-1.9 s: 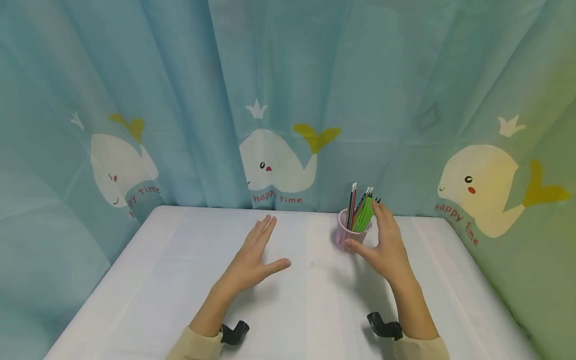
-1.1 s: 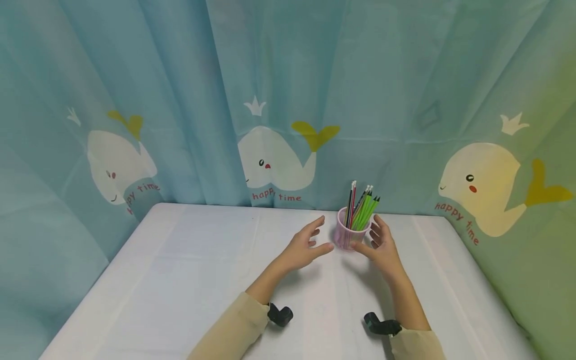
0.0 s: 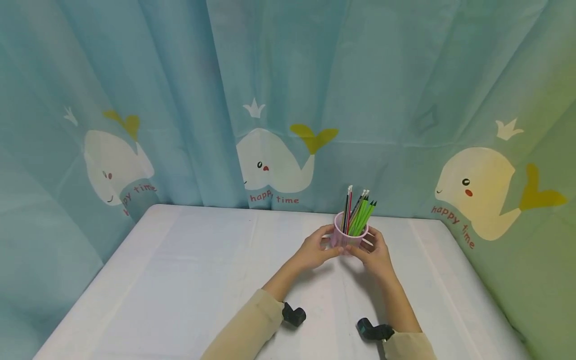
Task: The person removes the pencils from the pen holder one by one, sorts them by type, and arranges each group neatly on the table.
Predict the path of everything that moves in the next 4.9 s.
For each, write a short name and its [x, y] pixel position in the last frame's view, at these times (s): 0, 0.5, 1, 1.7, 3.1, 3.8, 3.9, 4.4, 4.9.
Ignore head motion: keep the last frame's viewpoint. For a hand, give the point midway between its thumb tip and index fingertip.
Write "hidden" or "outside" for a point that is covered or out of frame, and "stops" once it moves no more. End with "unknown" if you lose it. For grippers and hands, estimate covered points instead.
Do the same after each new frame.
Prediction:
pink pen holder: [348, 234] [344, 243] [338, 249] [325, 253] [302, 265] [296, 267] stops
left hand: [340, 237] [333, 241] [325, 243] [315, 247] [292, 260] [289, 264] stops
right hand: [356, 236] [352, 242] [346, 246] [333, 251] [310, 262] [305, 265] [308, 260] [307, 242] [309, 246]

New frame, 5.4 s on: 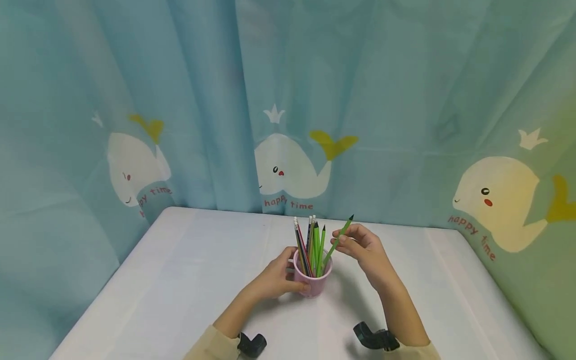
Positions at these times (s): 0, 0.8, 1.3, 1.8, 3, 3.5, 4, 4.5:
green pencil: [337, 243] [354, 240] [343, 254] [340, 266] [342, 274] stops
right hand: [340, 239] [356, 228] [343, 244] [339, 252] [340, 261] [339, 252] [329, 240] [320, 242]

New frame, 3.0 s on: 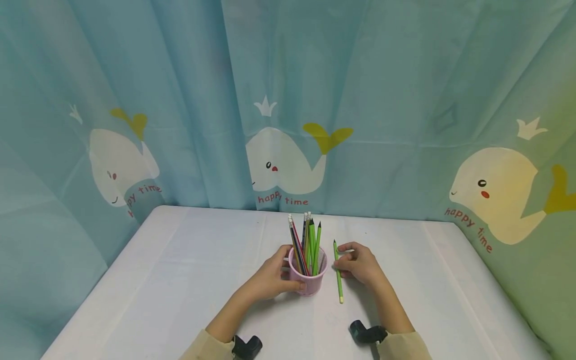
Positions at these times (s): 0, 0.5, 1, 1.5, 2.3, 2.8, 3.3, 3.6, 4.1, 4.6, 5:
green pencil: [317, 247] [317, 247] [317, 247] [317, 248] [318, 252] [322, 250] [326, 248] [330, 246] [342, 239] [350, 237] [354, 236]
right hand: [337, 258] [335, 249] [325, 237] [316, 240] [317, 251] [322, 248] [327, 246] [332, 241] [346, 228] [353, 225] [357, 224]

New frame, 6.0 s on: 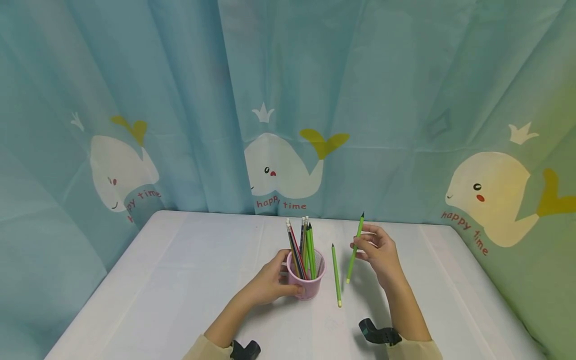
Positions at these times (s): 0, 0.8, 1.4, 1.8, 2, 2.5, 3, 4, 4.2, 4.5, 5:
green pencil: [356, 247] [354, 258] [352, 264] [352, 271] [351, 273] [349, 276] [348, 277] [355, 284] stops
right hand: [358, 234] [355, 242] [349, 251] [347, 255] [346, 256] [345, 259] [345, 258] [333, 244] [328, 245] [318, 245] [312, 248]

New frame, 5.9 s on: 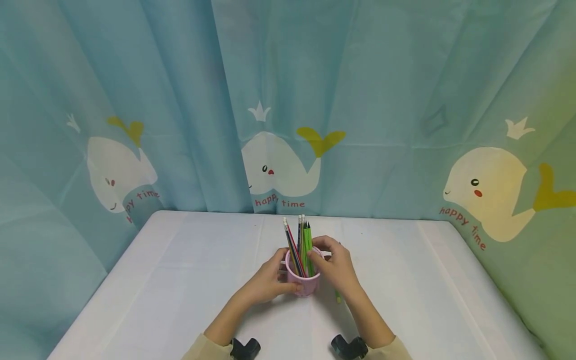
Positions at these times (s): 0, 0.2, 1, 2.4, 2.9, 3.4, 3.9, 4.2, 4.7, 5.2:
green pencil: [311, 249] [312, 250] [321, 246] [335, 235] [343, 235] [347, 235] [353, 239] [354, 241] [357, 247] [359, 254]
right hand: [308, 249] [310, 249] [322, 240] [336, 227] [341, 227] [345, 227] [349, 229] [349, 231] [354, 237] [356, 242]

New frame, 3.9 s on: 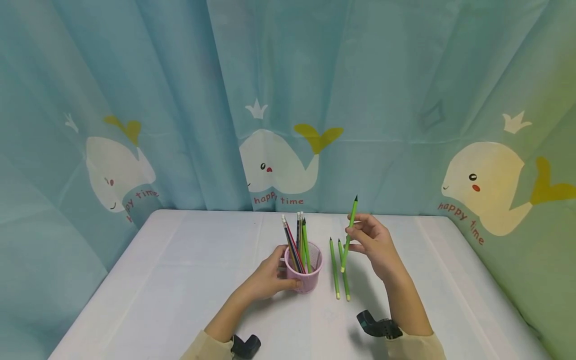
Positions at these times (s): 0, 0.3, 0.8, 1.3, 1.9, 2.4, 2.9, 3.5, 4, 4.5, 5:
green pencil: [349, 234] [349, 238] [353, 243] [354, 250] [357, 259] [357, 265] [356, 268] [350, 261] stops
right hand: [347, 225] [348, 227] [353, 233] [355, 239] [355, 246] [354, 252] [355, 257] [352, 251] [335, 242] [309, 241] [304, 246]

